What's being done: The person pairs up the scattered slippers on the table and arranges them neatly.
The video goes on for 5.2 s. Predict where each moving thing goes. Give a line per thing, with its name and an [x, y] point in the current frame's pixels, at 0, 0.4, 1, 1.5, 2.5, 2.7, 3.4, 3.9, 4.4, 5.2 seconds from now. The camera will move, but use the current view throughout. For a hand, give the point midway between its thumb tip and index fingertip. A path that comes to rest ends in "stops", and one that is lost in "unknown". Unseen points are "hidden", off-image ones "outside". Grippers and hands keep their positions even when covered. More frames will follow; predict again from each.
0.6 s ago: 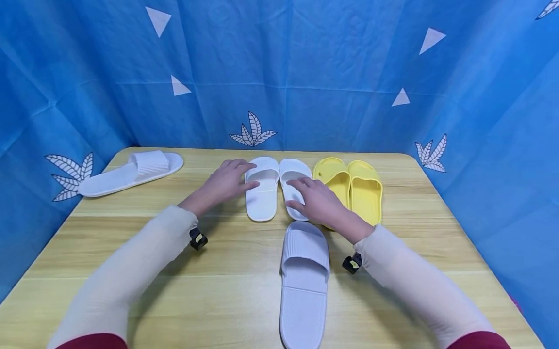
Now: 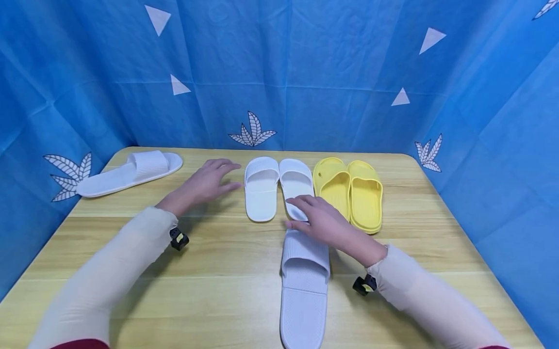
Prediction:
lavender ribbed slipper: [130, 174] [130, 174] [130, 174] [130, 174] [130, 176] [130, 176] [130, 174] [130, 175] [136, 184] [140, 190]
left hand: [236, 175] [217, 175] [192, 172] [174, 169] [158, 166] [156, 163] [156, 162] [156, 165] [160, 171] [161, 178]
right hand: [283, 212] [281, 232] [281, 248] [283, 249] [275, 254] [274, 255] [274, 256] [274, 257] [275, 255] [277, 260]

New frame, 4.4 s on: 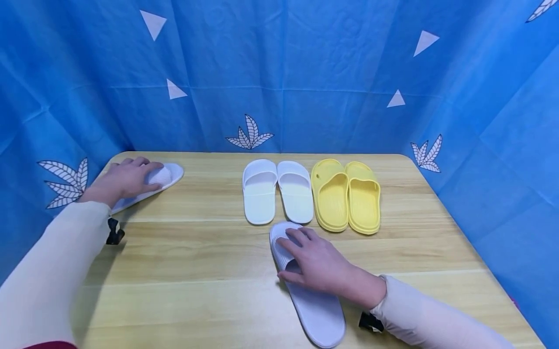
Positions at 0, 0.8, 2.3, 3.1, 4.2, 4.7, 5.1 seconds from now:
lavender ribbed slipper: [133, 189] [137, 196] [137, 203] [138, 208] [141, 212] stops
lavender ribbed slipper: [307, 281] [308, 280] [292, 276] [276, 267] [257, 255] [249, 245] [244, 239]
left hand: [158, 176] [159, 182] [155, 190] [156, 193] [161, 196] stops
right hand: [273, 259] [275, 263] [258, 269] [242, 262] [221, 249] [215, 238] [210, 229]

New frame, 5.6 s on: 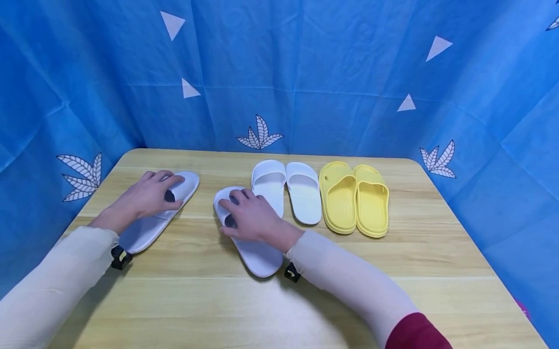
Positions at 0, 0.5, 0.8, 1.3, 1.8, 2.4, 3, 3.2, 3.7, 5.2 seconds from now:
lavender ribbed slipper: [160, 207] [163, 206] [166, 206] [170, 204] [172, 204] [180, 202] [180, 201] [180, 202] [185, 198] [191, 194]
lavender ribbed slipper: [247, 229] [243, 222] [241, 220] [238, 215] [235, 211] [230, 204] [231, 203] [231, 203] [230, 200] [230, 196]
left hand: [178, 191] [182, 189] [184, 188] [187, 186] [190, 184] [194, 181] [193, 180] [193, 181] [198, 178] [205, 175]
right hand: [216, 217] [214, 206] [213, 203] [213, 196] [211, 190] [210, 182] [213, 182] [215, 180] [217, 176] [220, 177]

